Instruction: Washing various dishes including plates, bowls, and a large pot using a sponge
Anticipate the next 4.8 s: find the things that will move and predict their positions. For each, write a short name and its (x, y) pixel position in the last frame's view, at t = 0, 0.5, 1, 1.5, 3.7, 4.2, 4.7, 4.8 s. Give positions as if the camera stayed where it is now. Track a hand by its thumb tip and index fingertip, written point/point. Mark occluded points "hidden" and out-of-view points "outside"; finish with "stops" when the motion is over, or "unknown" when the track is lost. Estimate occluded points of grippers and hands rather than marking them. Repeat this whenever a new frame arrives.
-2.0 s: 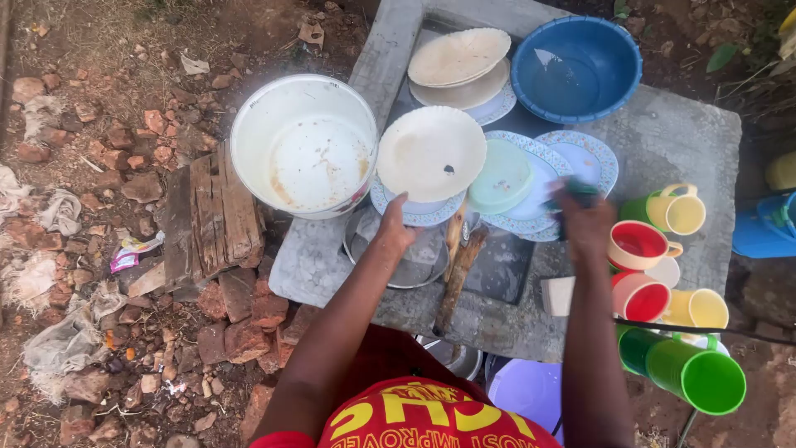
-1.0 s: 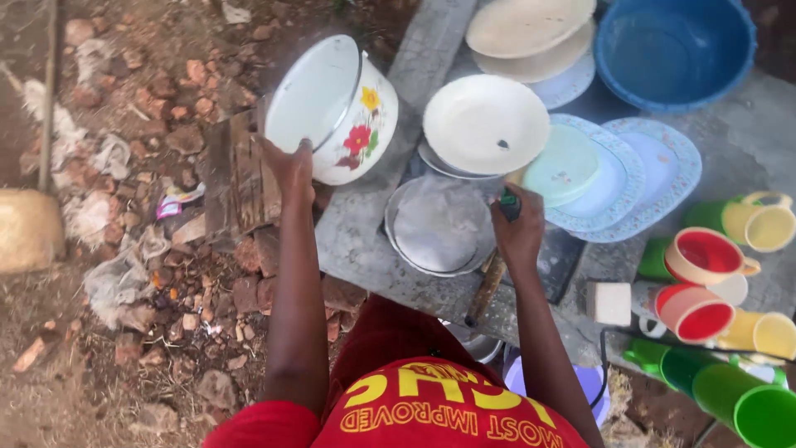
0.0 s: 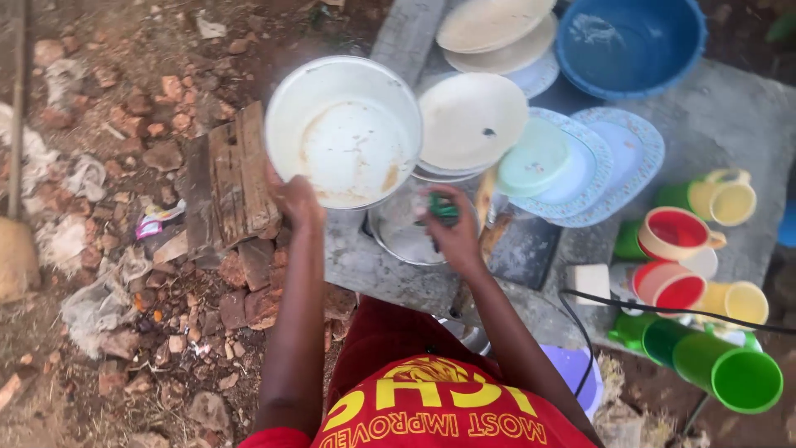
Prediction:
white enamel pot with flower pattern: (343, 132) (375, 153) (376, 168) (372, 175) (374, 162) (367, 173) (352, 117) (349, 120)
green scouring sponge: (443, 208) (428, 189) (411, 167) (529, 233) (525, 224) (351, 123) (350, 145) (350, 149)
left hand: (303, 170)/(277, 149) (332, 175)/(335, 113) (341, 191)/(346, 129) (328, 167)/(338, 142) (326, 167)/(331, 115) (328, 144)/(340, 106) (353, 89)/(356, 55) (349, 103)/(353, 57)
right hand: (426, 215)/(436, 190) (499, 257)/(509, 244) (425, 162)/(423, 156) (542, 226)/(535, 225) (540, 223)/(528, 214) (367, 138)/(355, 125) (337, 177)/(335, 157) (320, 180)/(314, 169)

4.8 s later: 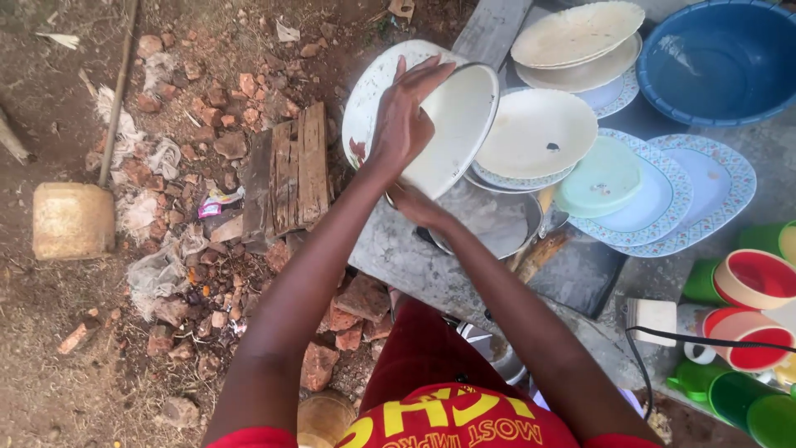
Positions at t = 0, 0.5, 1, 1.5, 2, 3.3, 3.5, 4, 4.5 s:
white enamel pot with flower pattern: (422, 122) (428, 119) (420, 113) (418, 111) (411, 109) (398, 114) (398, 116) (400, 109) (420, 119)
green scouring sponge: (419, 150) (415, 170) (427, 137) (398, 189) hidden hidden hidden (382, 173) (460, 151)
left hand: (431, 104)/(440, 61) (422, 88)/(466, 56) (405, 79)/(443, 42) (411, 76)/(440, 41) (392, 77)/(423, 33) (353, 106)/(372, 53) (356, 109)/(378, 54) (365, 96)/(382, 41) (361, 103)/(378, 57)
right hand: (386, 178)/(380, 167) (409, 191)/(403, 171) (441, 155)/(429, 138) (420, 195)/(409, 177) (371, 127)/(365, 112) (376, 118)/(374, 126) (374, 95)/(372, 72) (379, 144)/(368, 146) (461, 145)/(453, 140)

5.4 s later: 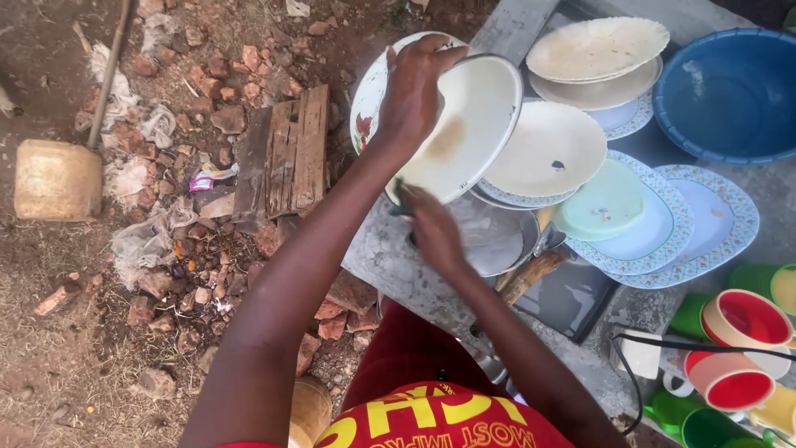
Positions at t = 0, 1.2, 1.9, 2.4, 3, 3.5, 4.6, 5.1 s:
white enamel pot with flower pattern: (438, 119) (437, 124) (425, 119) (430, 111) (418, 137) (432, 135) stops
green scouring sponge: (403, 199) (501, 124) (414, 153) (405, 187) (411, 184) (423, 195) (477, 163) (500, 110)
left hand: (413, 82)/(464, 45) (438, 77)/(474, 50) (412, 82)/(453, 40) (425, 71)/outside (406, 110)/(440, 53) (435, 92)/(480, 60) (424, 74)/(466, 39) (435, 78)/(477, 46)
right hand: (405, 212)/(405, 185) (501, 138)/(498, 139) (415, 154)/(420, 141) (397, 184)/(399, 168) (398, 191)/(394, 178) (425, 219)/(426, 189) (474, 171)/(501, 151) (508, 120)/(513, 115)

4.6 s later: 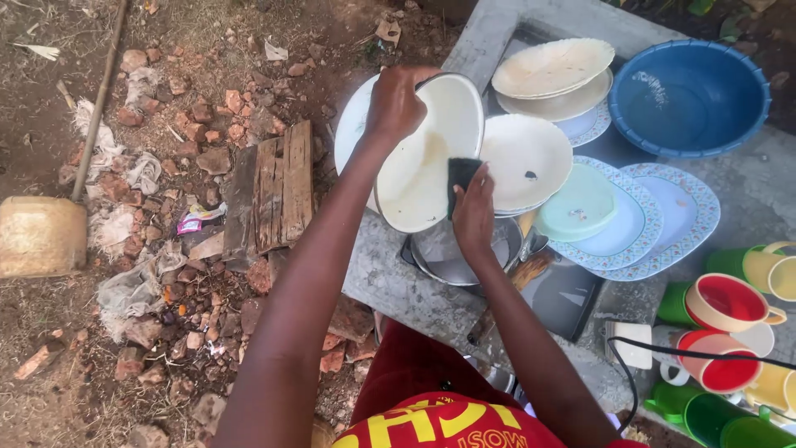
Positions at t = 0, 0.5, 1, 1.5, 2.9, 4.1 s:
green scouring sponge: (461, 178) (478, 129) (435, 80) (422, 83) (375, 225) hidden
left hand: (405, 101)/(440, 67) (415, 103)/(450, 72) (399, 105)/(435, 71) (396, 111)/(427, 82) (383, 127)/(408, 88) (432, 112)/(435, 96)
right hand: (460, 186)/(483, 165) (486, 137)/(490, 132) (464, 86)/(458, 67) (445, 82)/(439, 67) (379, 217)/(375, 206) (370, 188)/(380, 197)

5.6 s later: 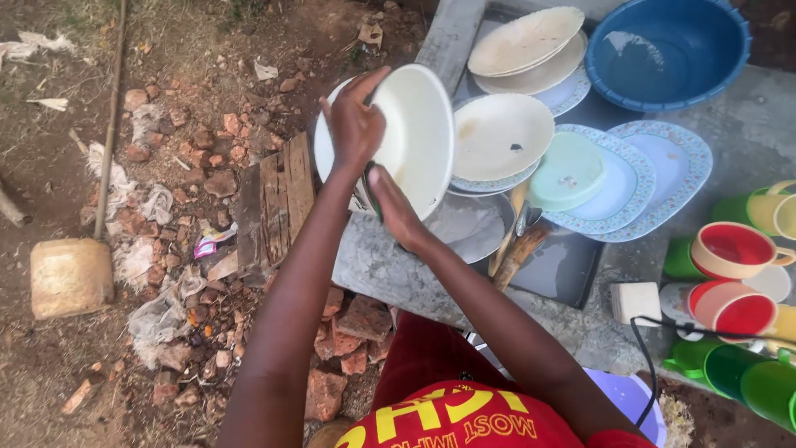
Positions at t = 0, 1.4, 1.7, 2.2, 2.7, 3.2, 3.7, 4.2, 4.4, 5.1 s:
white enamel pot with flower pattern: (386, 143) (391, 157) (417, 165) (428, 174) (432, 169) (431, 180) (445, 202) (464, 182) (466, 183) (436, 188)
green scouring sponge: (371, 185) (528, 262) (568, 236) (435, 107) (406, 137) (417, 117) (447, 118) (538, 143) (530, 89) (492, 223)
left hand: (379, 102)/(389, 69) (352, 123)/(357, 136) (388, 135)/(393, 134) (400, 152)/(402, 135) (399, 153)/(410, 134) (401, 168)/(412, 163) (411, 180)/(411, 207) (404, 160)/(421, 150) (410, 164)/(418, 149) (360, 177)/(371, 161)
right hand: (367, 185)/(362, 166) (529, 273)/(538, 267) (569, 222)/(572, 226) (437, 108)/(449, 84) (418, 143)/(405, 113) (424, 130)/(424, 107) (459, 131)/(446, 120) (546, 116)/(526, 119) (528, 103)/(529, 85) (497, 241)/(491, 195)

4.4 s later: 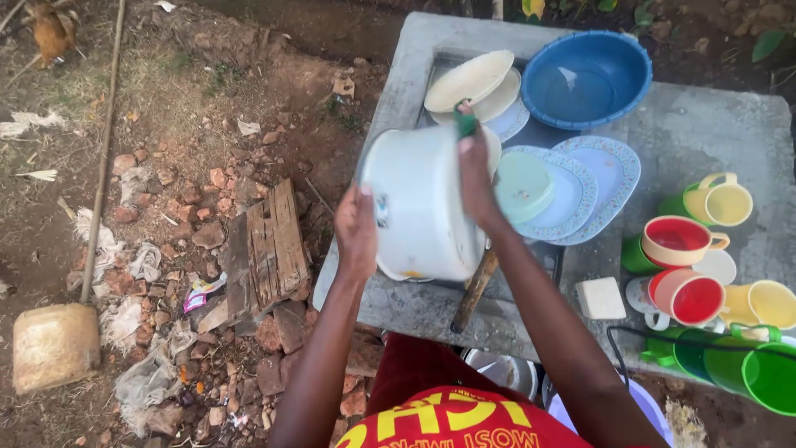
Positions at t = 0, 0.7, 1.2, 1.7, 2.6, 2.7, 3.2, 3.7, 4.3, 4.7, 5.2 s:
white enamel pot with flower pattern: (420, 204) (398, 212) (418, 220) (423, 204) (416, 217) (403, 215) (389, 214) (405, 212) (442, 254) (435, 251) (432, 238)
green scouring sponge: (466, 123) (450, 238) (403, 219) (396, 222) (507, 169) (501, 201) (463, 195) (493, 187) (489, 188) (446, 197) (502, 206)
left hand: (369, 191)/(377, 180) (329, 208)/(339, 194) (361, 201)/(367, 188) (353, 205)/(358, 196) (365, 206)/(392, 192) (369, 202)/(395, 190) (364, 219)/(385, 214) (371, 198)/(395, 199) (392, 210)/(396, 230) (409, 234)/(408, 254) (388, 225)/(399, 238)
right hand: (464, 134)/(467, 120) (455, 253)/(447, 214) (404, 223)/(390, 192) (376, 242)/(375, 211) (510, 176)/(505, 157) (511, 185)/(500, 161) (464, 203)/(453, 166) (499, 184)/(493, 162) (484, 181)/(475, 165) (442, 223)/(450, 182) (510, 198)/(505, 205)

